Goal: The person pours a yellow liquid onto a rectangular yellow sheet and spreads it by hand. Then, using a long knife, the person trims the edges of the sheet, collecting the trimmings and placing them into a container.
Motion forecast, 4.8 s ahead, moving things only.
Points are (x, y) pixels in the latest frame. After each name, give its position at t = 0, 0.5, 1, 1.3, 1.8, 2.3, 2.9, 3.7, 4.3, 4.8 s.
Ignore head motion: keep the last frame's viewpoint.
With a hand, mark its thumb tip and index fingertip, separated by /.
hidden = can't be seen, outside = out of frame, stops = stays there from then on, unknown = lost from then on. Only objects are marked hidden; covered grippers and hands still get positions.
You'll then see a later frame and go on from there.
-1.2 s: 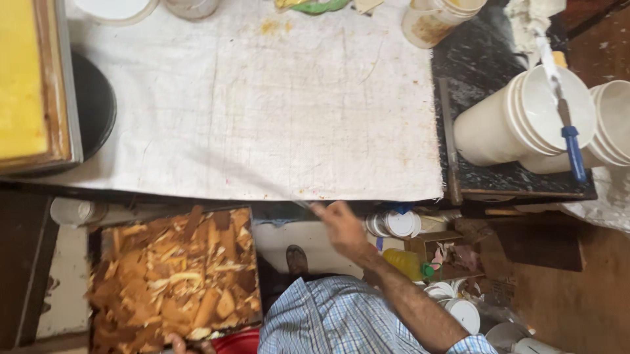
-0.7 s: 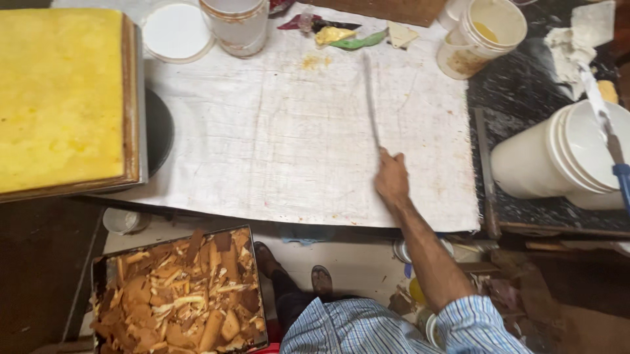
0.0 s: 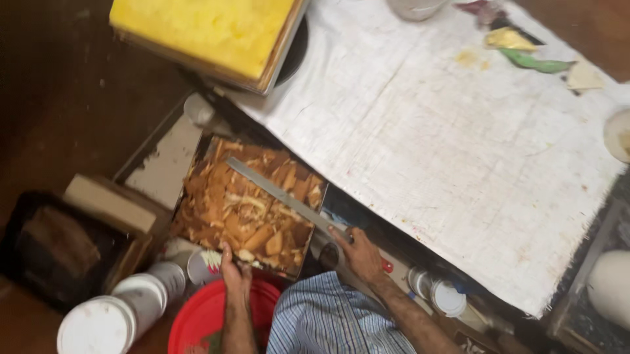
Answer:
metal tray of cake trimmings: (250, 206) (241, 163) hidden hidden hidden hidden hidden hidden hidden hidden
long knife with red handle: (307, 213) (386, 253) (452, 203) (446, 172) (372, 40) stops
yellow sheet cake on turntable board: (207, 31) (207, 31) (207, 31) (207, 31) (247, 31) (217, 8) (317, 112) (419, 161) (429, 158) (426, 119)
left hand: (226, 239)/(234, 231) (224, 192)/(229, 194) (246, 102)/(249, 104) (260, 66)/(262, 69) (244, 64)/(226, 48) (271, 49)/(260, 34) (397, 134)/(390, 118) (458, 176)/(451, 164) (422, 188)/(420, 181) (355, 205)/(352, 185)
right hand: (361, 249)/(340, 230) (436, 285)/(420, 263) (457, 227)/(451, 202) (461, 181)/(458, 157) (424, 72)/(426, 66) (295, 35)/(283, 34) (437, 154)/(416, 144) (526, 214)/(513, 202) (548, 225)/(526, 214) (555, 266)/(554, 255)

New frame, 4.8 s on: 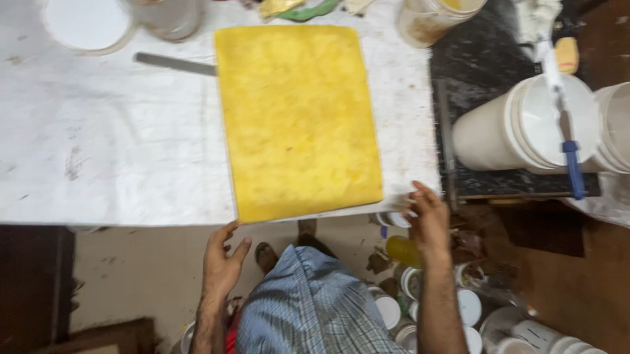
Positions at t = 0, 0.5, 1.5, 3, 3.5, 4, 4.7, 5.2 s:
left hand: (248, 241)/(237, 224) (86, 307)/(72, 289) outside outside outside outside outside outside
right hand: (419, 188)/(416, 178) (356, 209)/(360, 191) outside outside outside outside outside outside

